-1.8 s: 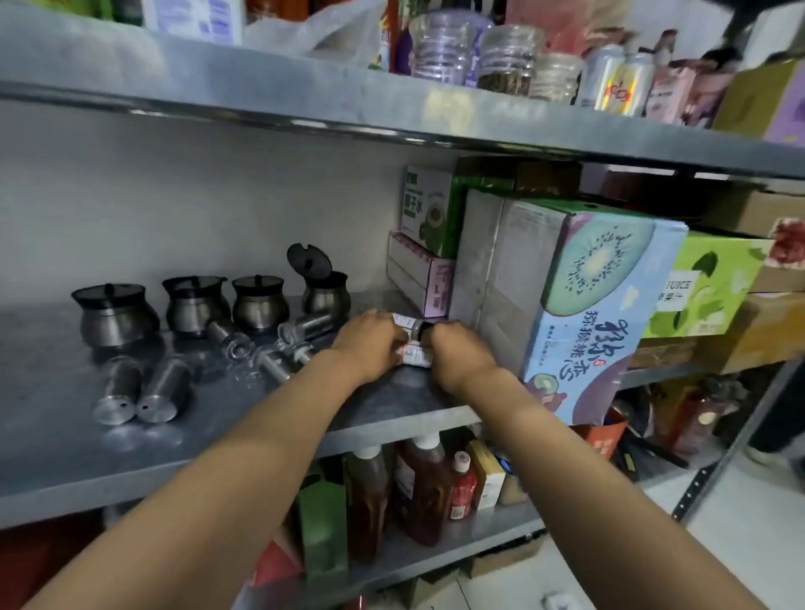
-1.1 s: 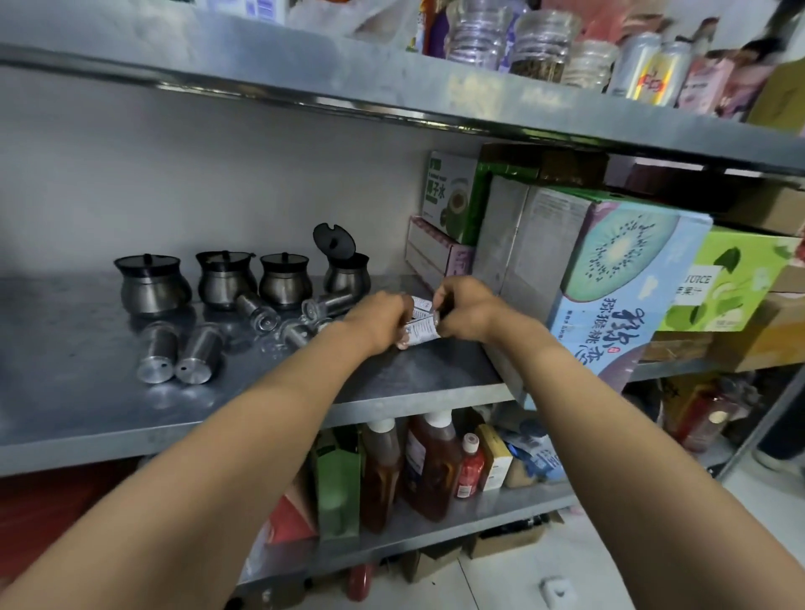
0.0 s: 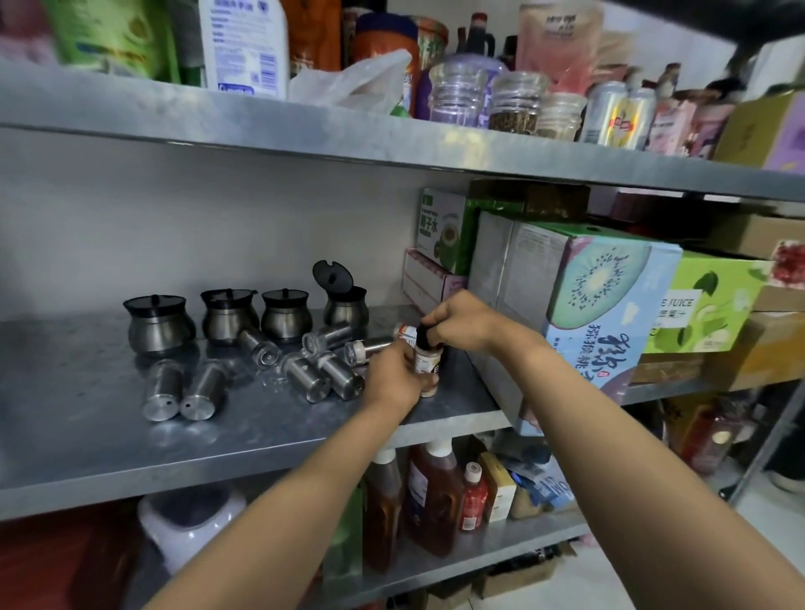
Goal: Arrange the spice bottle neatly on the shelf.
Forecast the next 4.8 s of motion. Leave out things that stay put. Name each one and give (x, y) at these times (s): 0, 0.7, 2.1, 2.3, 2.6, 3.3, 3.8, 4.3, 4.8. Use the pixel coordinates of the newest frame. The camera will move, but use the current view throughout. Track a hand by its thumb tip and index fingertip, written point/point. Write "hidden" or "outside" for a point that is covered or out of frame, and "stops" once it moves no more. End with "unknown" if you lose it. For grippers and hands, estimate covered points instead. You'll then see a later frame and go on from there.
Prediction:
black pepper bottle with black cap: (407, 335) (407, 335) (409, 332) (409, 332) (404, 327) (386, 325) (385, 326) (388, 326) (395, 332)
left hand: (439, 380)/(424, 361) (435, 379)/(426, 364) (408, 333)/(411, 327) (406, 335)/(408, 329) (392, 325)/(399, 326) (375, 329)/(383, 328) (381, 332)/(385, 321) (394, 337)/(393, 322) (386, 344)/(389, 316)
right hand: (431, 340)/(420, 326) (423, 332)/(435, 334) (439, 334)/(449, 331) (449, 343)/(452, 348) (436, 325)/(438, 324) (391, 313)/(385, 298) (385, 309)/(398, 302) (389, 311)/(406, 300) (385, 302)/(410, 273)

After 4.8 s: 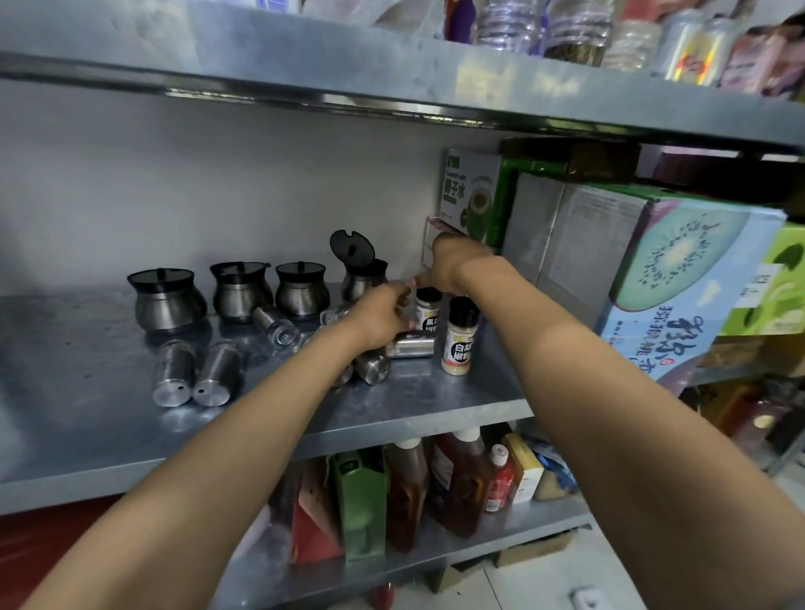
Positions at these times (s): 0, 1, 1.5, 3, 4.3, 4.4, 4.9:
black pepper bottle with black cap: (428, 312) (396, 336) stops
stainless steel spice shaker: (410, 345) (399, 351) (357, 355) (373, 343) (388, 339) stops
left hand: (412, 323)/(414, 292) (382, 345)/(399, 337) (346, 358)/(362, 337) (373, 351)/(363, 350) (394, 353)/(385, 339) (400, 353)/(388, 338) (400, 343)/(397, 337)
right hand: (411, 276)/(438, 244) (433, 292)/(441, 289) (403, 304)/(404, 302) (390, 313)/(390, 322) (389, 312)/(403, 304) stops

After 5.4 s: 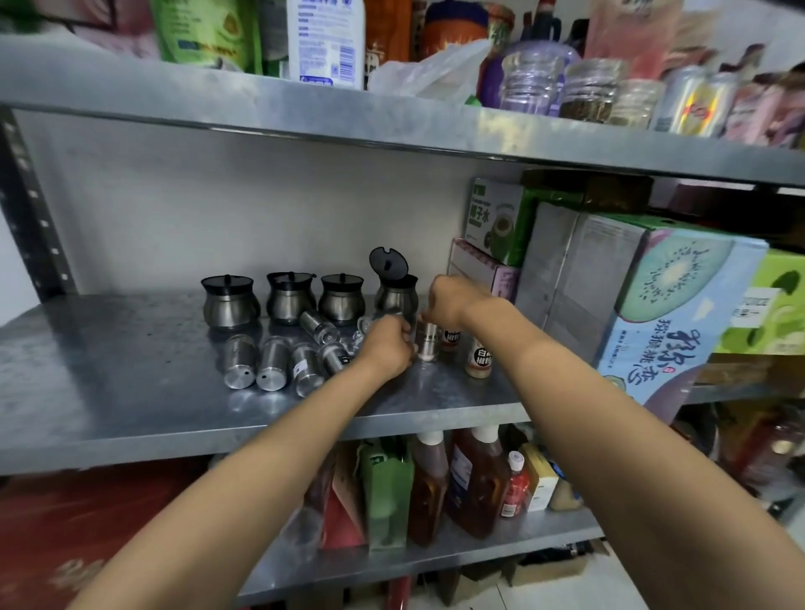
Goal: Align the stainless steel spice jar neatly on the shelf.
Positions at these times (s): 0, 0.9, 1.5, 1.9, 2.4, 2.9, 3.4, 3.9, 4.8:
stainless steel spice shaker: (428, 338) (406, 346) stops
stainless steel spice shaker with black label: (337, 361) (333, 377) (328, 368) (340, 355) (373, 354) (385, 355) (389, 344) stops
left hand: (406, 345)/(412, 339) (334, 345)/(343, 347) (328, 347)/(337, 347) (332, 345)/(342, 345) (365, 344)/(369, 341) (381, 363)/(378, 349) (406, 366)/(384, 345) (408, 361)/(392, 348) (407, 357)/(394, 337)
right hand: (420, 312)/(435, 308) (339, 389)/(369, 377) (317, 380)/(359, 369) (337, 365)/(366, 362) (375, 325)/(397, 333) (383, 331)/(397, 325) (385, 328)/(396, 329) (387, 320)/(403, 316) (388, 312)/(401, 308)

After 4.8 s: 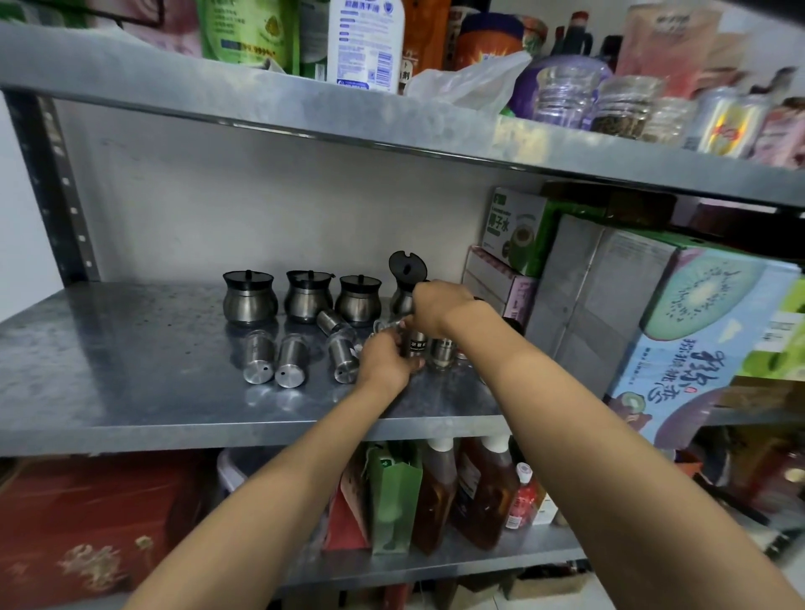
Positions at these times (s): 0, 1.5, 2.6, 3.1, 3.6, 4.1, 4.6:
stainless steel spice shaker with black label: (414, 343) (396, 356) stops
stainless steel spice shaker with white label: (343, 358) (307, 360) (333, 352) (356, 346) (367, 348) (371, 348) (363, 353)
left hand: (423, 362)/(412, 341) (323, 347)/(347, 336) (371, 369)/(364, 349) (380, 357)/(370, 348) (388, 357)/(366, 341) (381, 355)/(372, 338) (334, 320)/(341, 317)
right hand: (407, 316)/(421, 312) (337, 375)/(354, 366) (349, 330)/(385, 347) (380, 323)/(380, 329) (372, 320)/(398, 320) (375, 321)/(392, 327) (374, 318)/(389, 325)

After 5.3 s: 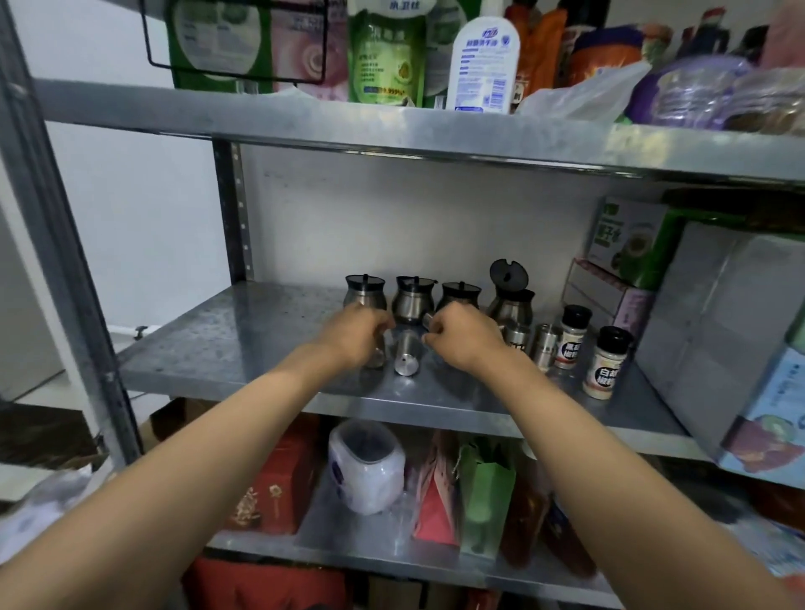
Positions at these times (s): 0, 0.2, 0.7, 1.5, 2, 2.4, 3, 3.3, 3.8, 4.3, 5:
stainless steel spice shaker with red label: (407, 353) (407, 353) (407, 348) (404, 345) (436, 351) (439, 349) (444, 350) stops
left hand: (375, 341)/(392, 326) (382, 334)/(406, 321) (399, 333)/(416, 328) (391, 332)/(413, 332) (404, 333)/(423, 338) (420, 362)/(426, 353) (445, 363)/(434, 354) (444, 358)/(437, 347) (354, 314)/(367, 316) (352, 340)/(370, 338) (377, 357)/(381, 340)
right hand: (425, 335)/(437, 345) (418, 354)/(435, 361) (389, 371)/(425, 367) (389, 356)/(422, 356) (417, 324)/(453, 330) (431, 322)/(460, 327) (435, 329)/(461, 319) (432, 324)/(460, 315) (411, 318)/(419, 326) (360, 357)/(380, 349) (376, 323)/(391, 320)

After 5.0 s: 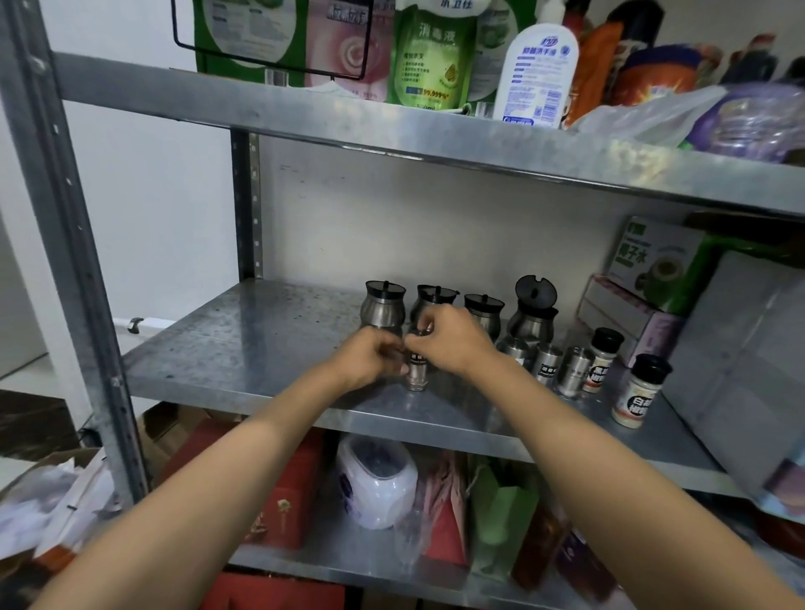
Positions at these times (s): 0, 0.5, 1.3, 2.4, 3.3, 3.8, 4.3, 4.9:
stainless steel spice shaker: (460, 337) (460, 337) (460, 337) (451, 332) (400, 336) (392, 339) (366, 345) (366, 348)
left hand: (405, 373)/(407, 355) (419, 378)/(414, 362) (398, 328)/(412, 322) (431, 324)/(440, 323) (387, 357)/(393, 340) (379, 335)/(378, 318) (378, 332)/(375, 312) (355, 371)/(356, 353)
right hand: (408, 338)/(422, 336) (418, 344)/(436, 344) (486, 298)/(489, 305) (464, 331)/(474, 332) (392, 318)/(410, 307) (408, 305)/(418, 306) (397, 334)/(391, 328) (358, 328)/(380, 329)

